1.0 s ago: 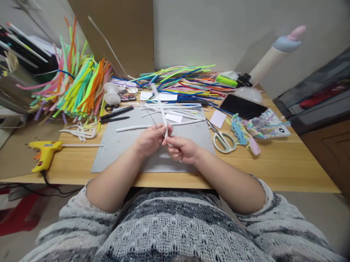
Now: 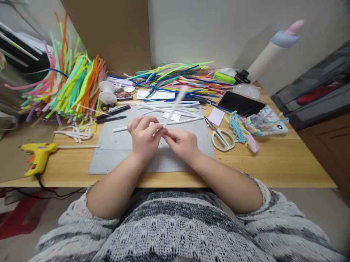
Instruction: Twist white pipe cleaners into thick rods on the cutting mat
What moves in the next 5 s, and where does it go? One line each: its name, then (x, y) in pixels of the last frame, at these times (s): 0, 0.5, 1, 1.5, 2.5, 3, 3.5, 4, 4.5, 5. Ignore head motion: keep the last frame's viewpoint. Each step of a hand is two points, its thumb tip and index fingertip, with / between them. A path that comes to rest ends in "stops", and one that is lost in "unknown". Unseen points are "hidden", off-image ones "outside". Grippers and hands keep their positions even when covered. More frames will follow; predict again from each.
left hand: (164, 128)/(163, 128) (162, 123)/(165, 128) (166, 129)/(164, 133) (164, 130)/(164, 129) (168, 132)/(166, 134) (160, 128)/(162, 130) (165, 128)/(160, 134) (159, 132)/(158, 133) (167, 129)/(166, 134) (167, 131)/(164, 133)
right hand: (166, 135)/(161, 135) (164, 135)/(161, 142) (169, 128)/(167, 131) (163, 137)/(165, 140) (170, 130)/(167, 128) (165, 134)/(163, 139) (170, 126)/(169, 128) (167, 131)/(163, 131) (165, 137)/(162, 143) (169, 132)/(165, 130)

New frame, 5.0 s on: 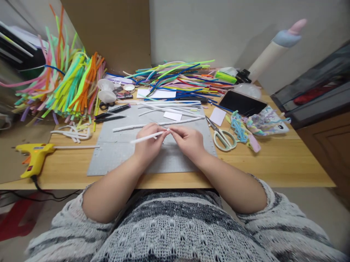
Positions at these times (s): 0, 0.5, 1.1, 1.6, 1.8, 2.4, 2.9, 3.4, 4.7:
left hand: (169, 131)/(166, 134) (164, 131)/(167, 127) (165, 131)/(167, 130) (168, 129)/(167, 124) (169, 128)/(171, 124) (163, 130)/(165, 134) (166, 129)/(167, 131) (169, 131)/(167, 131) (157, 132)/(164, 132)
right hand: (171, 132)/(167, 129) (170, 129)/(169, 135) (172, 128)/(168, 129) (167, 137)/(165, 138) (167, 136)/(166, 138) (168, 134)/(167, 135) (175, 133)/(170, 129) (173, 132)/(168, 131) (171, 133)/(167, 133)

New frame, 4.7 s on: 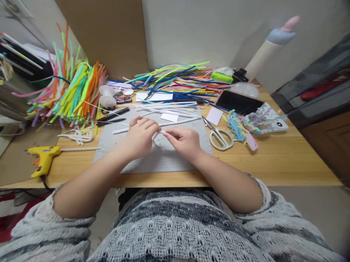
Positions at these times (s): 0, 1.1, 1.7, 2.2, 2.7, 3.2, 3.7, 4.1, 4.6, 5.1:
white pipe cleaner wrapped on thin wire: (162, 132) (161, 134) (161, 125) (133, 87) (140, 104) (157, 134) (161, 134) (159, 136) stops
left hand: (152, 133)/(160, 133) (157, 135)/(160, 132) (160, 128)/(160, 128) (138, 89)/(138, 88) (143, 98)/(139, 99) (159, 131)/(157, 132) (163, 134)/(160, 136) (160, 133)/(157, 135) (160, 130)/(157, 135) (152, 121)/(153, 124)
right hand: (165, 134)/(162, 134) (162, 136)/(161, 137) (168, 123)/(164, 126) (168, 85)/(164, 87) (149, 113)/(146, 118) (158, 137)/(157, 139) (162, 137)/(160, 139) (161, 139)/(159, 143) (161, 140)/(161, 147) (158, 136)/(156, 143)

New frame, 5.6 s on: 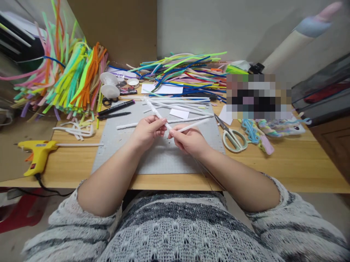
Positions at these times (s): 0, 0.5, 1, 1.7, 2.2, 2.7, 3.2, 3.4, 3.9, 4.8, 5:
white pipe cleaner wrapped on thin wire: (170, 130) (169, 132) (169, 135) (172, 129) (170, 129) (171, 131) (173, 125) (175, 123) (173, 78) (173, 131) (173, 133)
left hand: (170, 119)/(163, 125) (162, 115)/(157, 118) (154, 109)/(155, 111) (173, 126)/(174, 127) (171, 124)/(171, 127) (180, 135)/(174, 136) (176, 125)/(172, 125) (179, 121)/(174, 125) (177, 81)/(172, 83) (169, 132)/(170, 134) (168, 134)/(169, 136)
right hand: (170, 131)/(170, 139) (169, 135)/(170, 142) (169, 138)/(170, 145) (173, 130)/(170, 136) (173, 134)/(173, 132) (174, 134)/(171, 132) (175, 127)/(174, 129) (176, 123)/(174, 125) (200, 110)/(200, 96) (175, 136)/(174, 130) (175, 135)/(174, 135)

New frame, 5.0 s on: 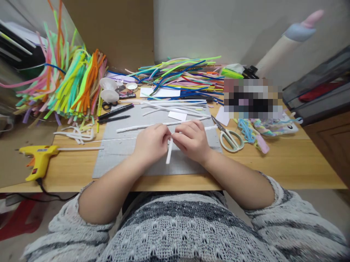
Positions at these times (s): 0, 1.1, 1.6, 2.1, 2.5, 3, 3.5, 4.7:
white pipe cleaner wrapped on thin wire: (171, 135) (164, 131) (173, 149) (168, 137) (175, 147) (173, 142) (173, 136) (173, 135)
left hand: (167, 136)/(168, 138) (156, 130)/(159, 134) (168, 145)/(168, 149) (159, 136)/(164, 138) (168, 142)/(171, 144) (169, 139)/(168, 141) (164, 131)/(169, 129) (154, 130)/(157, 123)
right hand: (174, 137)/(173, 137) (161, 141)/(163, 140) (174, 138)/(177, 142) (162, 143)/(163, 150) (179, 145)/(179, 147) (172, 144)/(173, 150) (174, 138)/(175, 141) (171, 133)/(171, 142)

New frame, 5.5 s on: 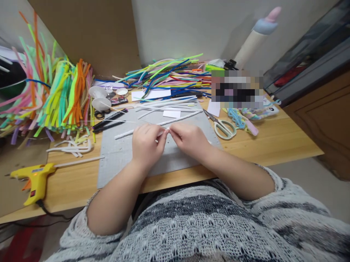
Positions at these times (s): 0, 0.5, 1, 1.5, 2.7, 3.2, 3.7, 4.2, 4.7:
white pipe cleaner wrapped on thin wire: (168, 130) (170, 129) (172, 122) (166, 127) (169, 128) (168, 131) (169, 135) (169, 127) (167, 132)
left hand: (167, 132)/(164, 135) (164, 128)/(165, 121) (164, 128)/(164, 128) (163, 128)/(163, 128) (170, 127)/(165, 132) (168, 132)/(166, 132) (170, 125)/(169, 127) (170, 131)/(168, 134) (167, 130)/(166, 132)
right hand: (170, 132)/(173, 138) (170, 127)/(171, 137) (175, 122)/(173, 125) (170, 130)/(167, 132) (172, 129)/(171, 133) (169, 131)/(169, 135) (169, 134)/(174, 140) (172, 128)/(169, 127) (170, 133)/(171, 136)

